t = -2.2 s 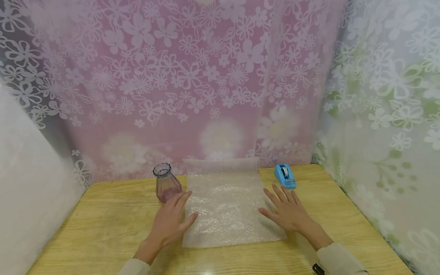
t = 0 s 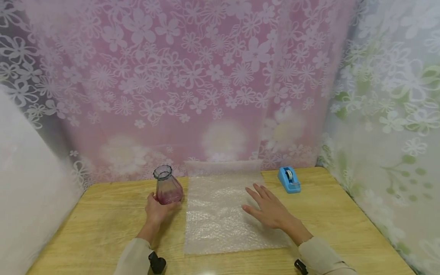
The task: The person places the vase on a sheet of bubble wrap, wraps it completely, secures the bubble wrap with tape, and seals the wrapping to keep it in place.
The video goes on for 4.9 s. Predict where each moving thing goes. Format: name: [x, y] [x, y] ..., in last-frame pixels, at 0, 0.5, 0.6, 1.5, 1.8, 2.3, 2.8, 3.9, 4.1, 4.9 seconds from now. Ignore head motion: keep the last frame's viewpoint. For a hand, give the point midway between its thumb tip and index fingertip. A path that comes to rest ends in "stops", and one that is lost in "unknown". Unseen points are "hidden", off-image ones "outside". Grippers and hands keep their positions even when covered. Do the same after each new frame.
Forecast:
purple glass vase: [168, 187] [168, 186] [168, 187] [165, 186] [162, 185] [177, 182] [205, 191] [246, 206] [247, 208] [242, 227]
left hand: [171, 197] [172, 197] [173, 197] [171, 196] [171, 196] [181, 192] [199, 197] [235, 206] [237, 208] [236, 227]
right hand: [249, 197] [236, 196] [233, 196] unknown

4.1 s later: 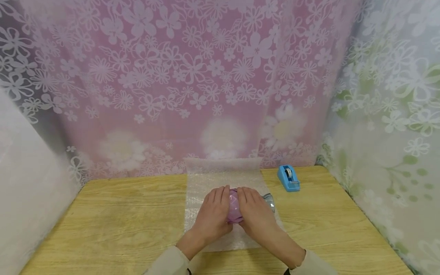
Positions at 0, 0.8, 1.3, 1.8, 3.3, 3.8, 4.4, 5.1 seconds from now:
purple glass vase: [245, 205] [240, 224] [240, 226] [240, 226] [240, 221] [240, 221] [239, 227] [240, 231]
left hand: [235, 204] [234, 224] [232, 227] [231, 228] [235, 223] [233, 221] [234, 228] [236, 236]
right hand: [243, 205] [241, 224] [241, 224] [241, 225] [241, 220] [240, 220] [238, 227] [238, 234]

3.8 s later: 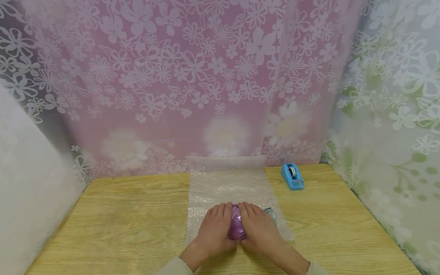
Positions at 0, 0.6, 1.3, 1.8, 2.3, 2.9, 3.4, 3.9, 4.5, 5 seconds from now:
purple glass vase: [245, 222] [244, 227] [244, 231] [244, 227] [247, 224] [249, 223] [247, 224] stops
left hand: [237, 221] [238, 228] [241, 237] [240, 232] [242, 217] [243, 220] [240, 223] [237, 231] [239, 228] [239, 226]
right hand: [244, 220] [242, 227] [242, 234] [241, 231] [244, 226] [243, 223] [243, 226] [244, 230] [245, 218] [244, 213]

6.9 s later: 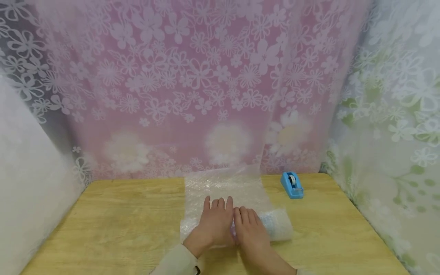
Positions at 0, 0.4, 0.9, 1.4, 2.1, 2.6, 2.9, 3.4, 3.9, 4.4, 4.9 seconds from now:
purple glass vase: [244, 226] [242, 227] [241, 225] [240, 228] [241, 240] [239, 239] [239, 236] [239, 231] stops
bubble wrap sheet: [230, 212] [229, 212] [230, 212] [231, 215] [231, 225] [232, 225] [231, 224] [229, 222] stops
left hand: [239, 219] [232, 223] [231, 221] [231, 226] [233, 244] [233, 246] [234, 243] [234, 231] stops
right hand: [244, 219] [242, 215] [240, 221] [238, 227] [239, 243] [238, 244] [238, 241] [238, 235] [235, 230] stops

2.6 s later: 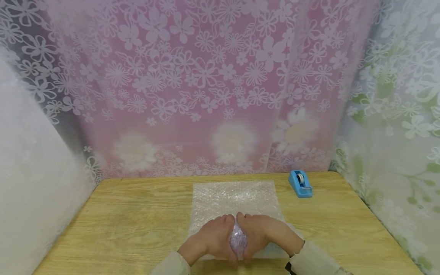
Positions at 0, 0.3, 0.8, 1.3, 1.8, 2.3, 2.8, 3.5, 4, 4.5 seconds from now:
purple glass vase: [246, 238] [246, 235] [246, 230] [246, 230] [245, 230] [245, 229] [248, 230] [249, 229] [246, 226] [245, 228]
left hand: [240, 244] [240, 242] [241, 230] stops
right hand: [245, 242] [245, 240] [245, 234] [242, 229] [244, 232] [242, 231] [244, 220] [246, 227] [241, 226] [244, 231]

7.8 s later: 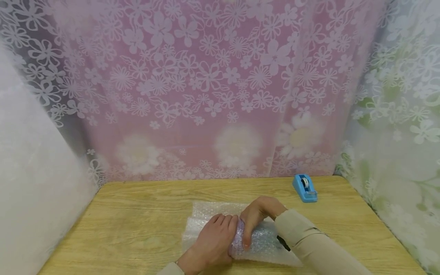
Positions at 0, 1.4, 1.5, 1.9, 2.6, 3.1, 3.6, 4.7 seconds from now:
purple glass vase: [245, 238] [249, 232] [249, 232] [247, 230] [247, 227] [247, 229] [249, 237] [248, 233]
left hand: [239, 237] [240, 238] [239, 237] [239, 236] [239, 227] [238, 229] [236, 237] [236, 235]
right hand: [247, 239] [250, 227] [249, 228] [248, 234] [246, 222] [244, 229] [245, 237] [244, 237]

